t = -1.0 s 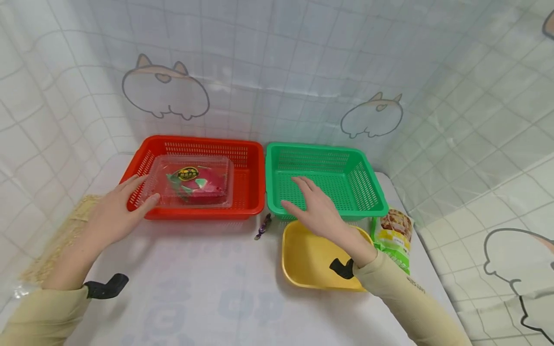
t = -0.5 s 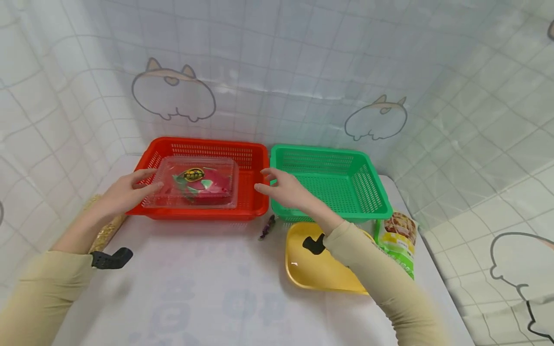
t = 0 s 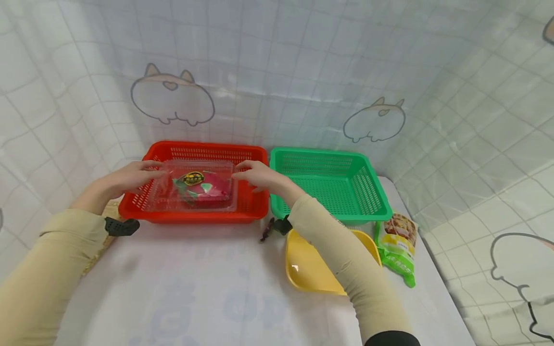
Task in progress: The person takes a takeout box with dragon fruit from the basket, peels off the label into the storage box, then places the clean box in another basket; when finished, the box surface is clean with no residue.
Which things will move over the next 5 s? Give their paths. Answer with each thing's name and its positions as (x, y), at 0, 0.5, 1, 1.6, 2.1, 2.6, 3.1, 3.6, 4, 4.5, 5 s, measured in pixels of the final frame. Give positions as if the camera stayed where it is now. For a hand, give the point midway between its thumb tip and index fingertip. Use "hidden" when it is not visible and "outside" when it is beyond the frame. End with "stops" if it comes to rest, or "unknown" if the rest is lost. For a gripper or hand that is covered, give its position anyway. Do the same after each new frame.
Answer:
clear plastic box with dragon fruit: (192, 185) (194, 186) (200, 187) (201, 187) (201, 187) (202, 185) (202, 179) (205, 172) (207, 174) (206, 178) (205, 190)
black and yellow label sticker: (193, 178) (195, 178) (200, 179) (200, 180) (201, 180) (202, 177) (203, 170) (206, 163) (208, 163) (206, 169) (206, 180)
left hand: (154, 169) (158, 170) (165, 177) (165, 180) (166, 180) (165, 175) (165, 166) (166, 156) (165, 155) (162, 158) (159, 169)
right hand: (225, 173) (213, 173) (222, 181) (223, 183) (223, 185) (225, 182) (228, 174) (234, 163) (236, 158) (238, 164) (240, 174)

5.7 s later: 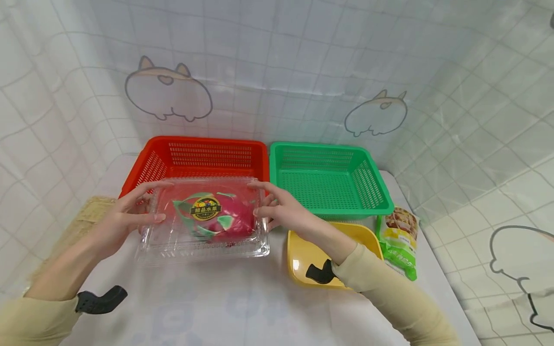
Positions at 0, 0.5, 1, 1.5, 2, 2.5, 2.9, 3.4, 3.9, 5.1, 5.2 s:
clear plastic box with dragon fruit: (205, 216) (200, 239) (205, 264) stops
black and yellow label sticker: (205, 209) (200, 231) (205, 256) (207, 251) stops
left hand: (156, 199) (150, 222) (161, 249) (165, 245) stops
right hand: (242, 199) (237, 222) (237, 248) (237, 243) (211, 245) (200, 250) (200, 253) (201, 247) (203, 245) (207, 245) (208, 245)

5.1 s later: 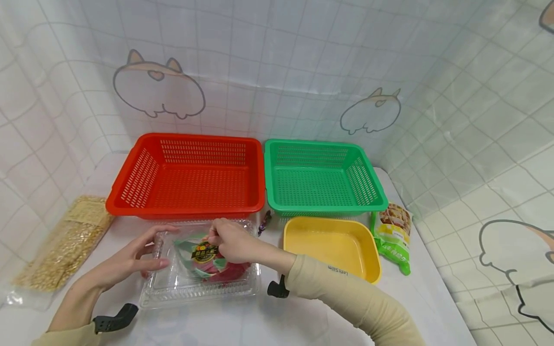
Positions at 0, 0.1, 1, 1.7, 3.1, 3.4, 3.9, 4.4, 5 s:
black and yellow label sticker: (204, 252) (204, 252) (206, 250) (205, 252) (270, 232) (287, 230) (299, 234) stops
right hand: (202, 244) (203, 245) (203, 242) (202, 252) (262, 235) (276, 235) (288, 238) stops

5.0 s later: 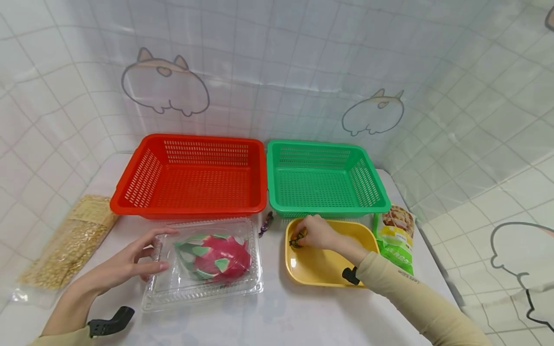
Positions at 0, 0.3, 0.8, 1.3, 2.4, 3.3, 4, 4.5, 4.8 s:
right hand: (289, 242) (289, 243) (287, 243) (285, 244) (294, 248) (301, 250) (301, 246) (268, 241) (247, 240)

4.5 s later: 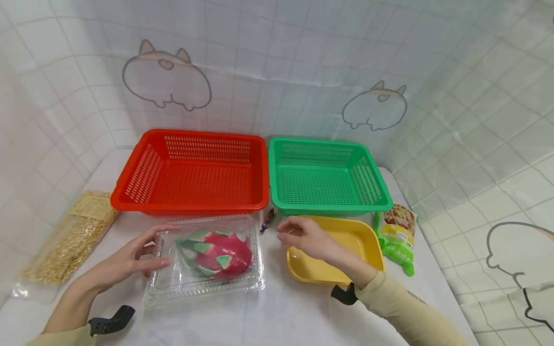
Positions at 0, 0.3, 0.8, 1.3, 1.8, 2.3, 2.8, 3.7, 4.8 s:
clear plastic box with dragon fruit: (206, 257) (206, 257) (206, 257) (207, 257) (207, 262) (213, 261) (233, 257) (266, 235) (297, 187)
left hand: (161, 245) (161, 244) (158, 247) (158, 247) (158, 250) (163, 248) (182, 249) (219, 225) (255, 176)
right hand: (270, 238) (249, 238) (238, 241) (238, 243) (240, 247) (248, 246) (269, 240) (306, 222) (331, 180)

